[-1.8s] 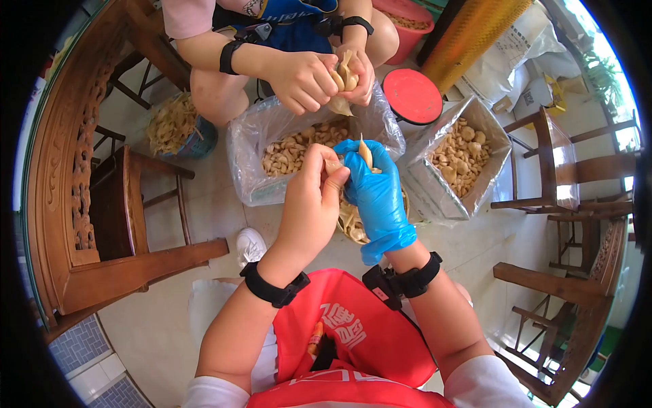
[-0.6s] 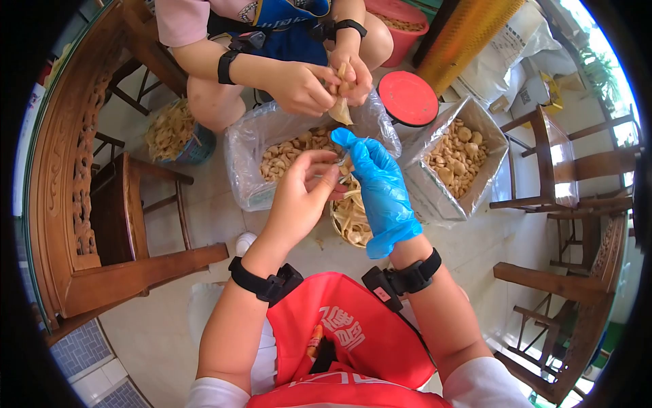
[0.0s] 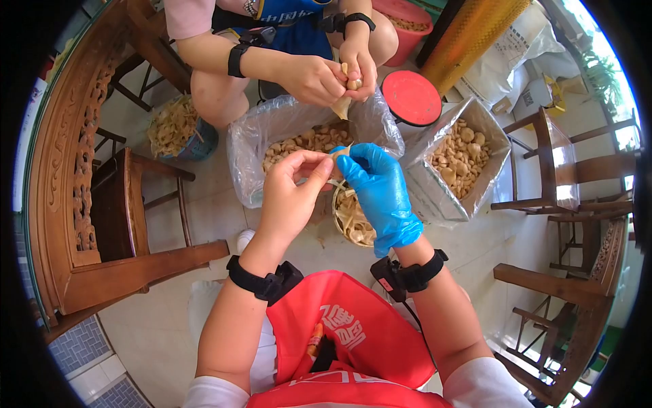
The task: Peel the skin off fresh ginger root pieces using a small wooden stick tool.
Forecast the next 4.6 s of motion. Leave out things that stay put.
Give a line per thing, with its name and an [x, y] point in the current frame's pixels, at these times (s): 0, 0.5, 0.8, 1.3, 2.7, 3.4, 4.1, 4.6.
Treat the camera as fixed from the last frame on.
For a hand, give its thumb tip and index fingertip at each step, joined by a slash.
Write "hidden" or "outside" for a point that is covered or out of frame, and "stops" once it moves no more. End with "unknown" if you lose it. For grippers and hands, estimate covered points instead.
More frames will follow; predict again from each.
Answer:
small garlic clove cluster: [339, 154] [335, 171] [347, 168] [329, 169] [315, 180] hidden hidden hidden
left hand: [330, 163]/[329, 156] [333, 173]/[331, 167] [340, 176]/[339, 168] [323, 160]/[327, 158] [330, 175]/[323, 174] [391, 202]/[385, 200] [342, 165]/[326, 140] [345, 238]/[340, 219]
right hand: [341, 159]/[341, 153] [338, 162]/[342, 172] [363, 148]/[353, 156] [355, 151]/[353, 138] [364, 160]/[375, 142] [449, 152]/[446, 152] [441, 154]/[440, 155] [366, 205]/[369, 198]

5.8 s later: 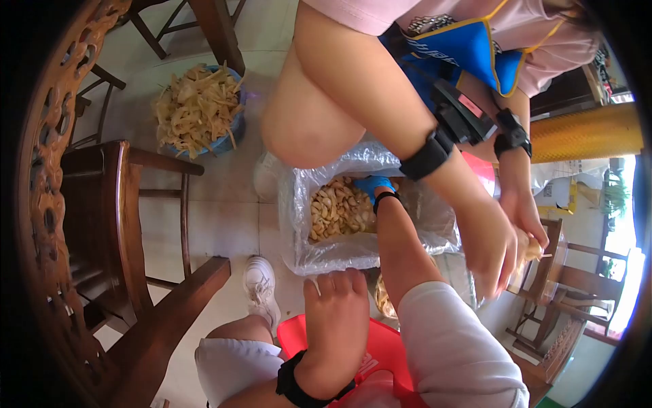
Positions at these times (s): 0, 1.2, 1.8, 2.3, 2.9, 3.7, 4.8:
garlic bulb with stem: hidden hidden [390, 181] [417, 223] [448, 279] [464, 337] [463, 332]
left hand: [346, 299]/[345, 275] [378, 337]/[376, 319] [367, 354]/[363, 343] [371, 356]/[370, 347] [396, 346]/[390, 335] [470, 335]/[470, 329] [470, 330]/[466, 325]
right hand: [351, 186]/[363, 177] [369, 183]/[376, 172] [402, 153]/[389, 161] [398, 155]/[387, 162] [461, 264]/[444, 261] [486, 326]/[480, 309] [488, 313]/[481, 309]

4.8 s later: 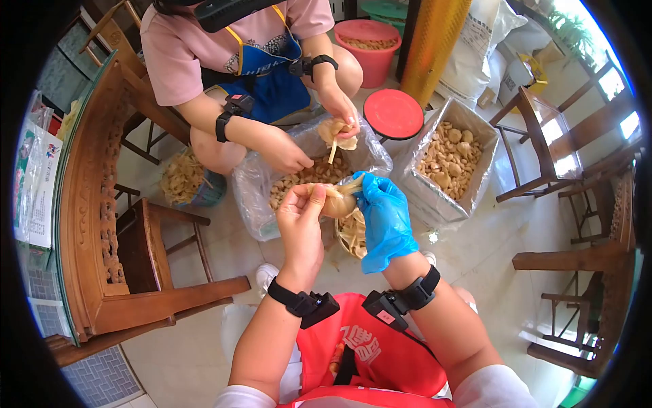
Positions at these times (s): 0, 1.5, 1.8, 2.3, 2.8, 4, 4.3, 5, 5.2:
garlic bulb with stem: [337, 202] [316, 192] [325, 202] [324, 220] [327, 211] [359, 194] [358, 194] [338, 197] [345, 205]
left hand: [319, 188]/[322, 189] [296, 187]/[315, 179] [313, 198]/[317, 187] [303, 196]/[321, 196] [345, 210]/[330, 197] [357, 199]/[353, 183] [353, 192]/[352, 190] [341, 193]/[342, 183] [359, 209]/[350, 188]
right hand: [365, 176]/[357, 177] [387, 164]/[381, 167] [374, 180]/[374, 170] [327, 206]/[326, 188] [333, 195]/[336, 196] [389, 176]/[379, 180] [375, 179]/[372, 188] [393, 168]/[391, 163] [367, 178]/[368, 158]

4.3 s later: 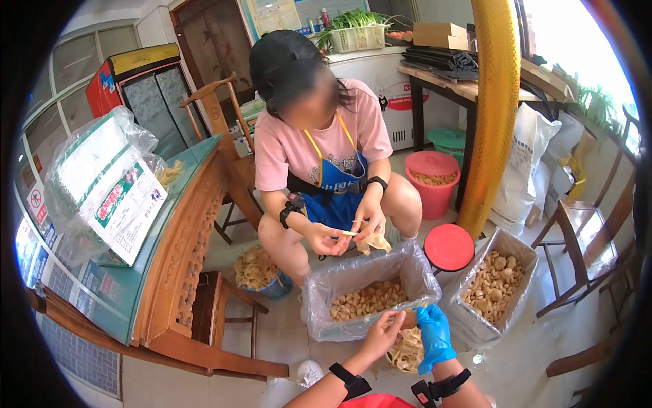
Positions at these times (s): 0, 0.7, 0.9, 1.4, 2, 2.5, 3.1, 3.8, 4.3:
garlic bulb with stem: [407, 317] [393, 318] [397, 324] [391, 328] [374, 320] [389, 317] [385, 321] [389, 325] [391, 325]
left hand: [404, 315]/[404, 314] [395, 316]/[397, 309] [406, 328]/[402, 313] [400, 331]/[394, 315] [374, 312]/[379, 310] [386, 320]/[386, 310] [387, 324]/[388, 312] [388, 318]/[391, 317] [386, 316]/[395, 315]
right hand: [422, 307]/[418, 314] [436, 300]/[436, 295] [415, 307]/[419, 292] [394, 326]/[393, 311] [416, 324]/[426, 318] [394, 327]/[397, 303] [391, 325]/[393, 311] [387, 332]/[388, 316] [400, 320]/[401, 310]

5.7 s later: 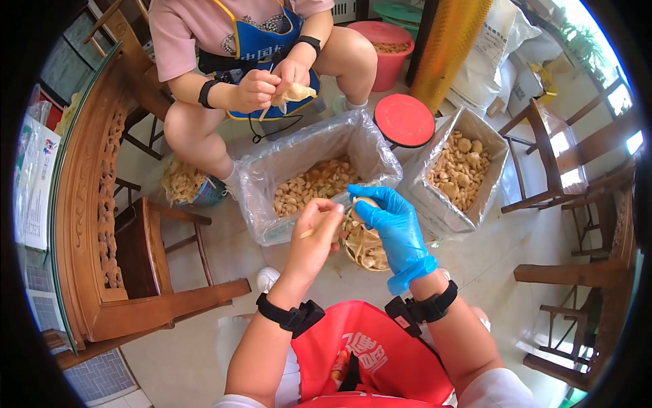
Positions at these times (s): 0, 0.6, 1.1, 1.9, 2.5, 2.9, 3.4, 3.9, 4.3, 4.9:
garlic bulb with stem: [333, 224] [333, 220] [329, 224] [309, 202] [327, 227] [332, 231] [328, 225] [301, 217] [326, 210] [337, 215]
left hand: [341, 206]/[339, 209] [355, 214]/[355, 201] [350, 222]/[352, 211] [319, 199]/[317, 192] [346, 219]/[340, 220] [350, 228]/[340, 226] [341, 224]/[333, 224] [316, 202]/[297, 201] [342, 217]/[331, 195] [352, 228]/[348, 209]
right hand: [362, 202]/[359, 189] [366, 209]/[366, 193] [352, 221]/[351, 200] [366, 204]/[369, 183] [350, 214]/[345, 209] [352, 220]/[352, 221] [364, 225]/[368, 225] [361, 208]/[363, 193] [352, 211]/[351, 195] [354, 215]/[354, 205]

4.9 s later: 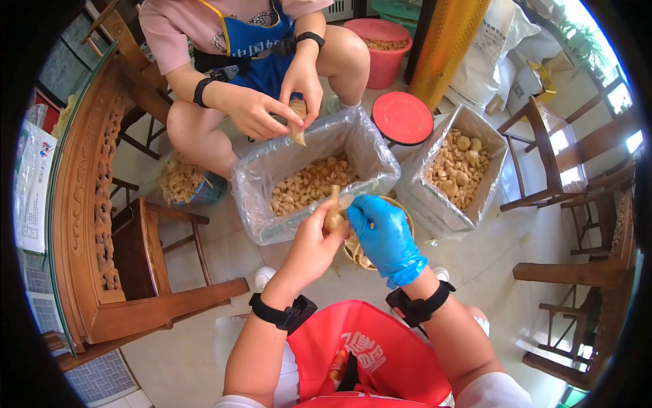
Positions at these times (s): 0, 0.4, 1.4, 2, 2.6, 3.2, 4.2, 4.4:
garlic bulb with stem: [333, 215] [336, 214] [333, 214] [340, 211] [326, 203] [300, 196] [335, 213] [328, 214]
left hand: [349, 228]/[345, 209] [351, 219]/[348, 199] [347, 215]/[346, 205] [353, 216]/[348, 195] [312, 196]/[322, 195] [283, 191]/[291, 185] [325, 209]/[333, 197] [316, 207]/[328, 197]
right hand: [351, 215]/[351, 205] [356, 205]/[355, 200] [353, 213]/[357, 207] [360, 207]/[364, 200] [351, 225]/[345, 211] [388, 202]/[392, 198] [345, 223]/[350, 207] [341, 231]/[343, 217]

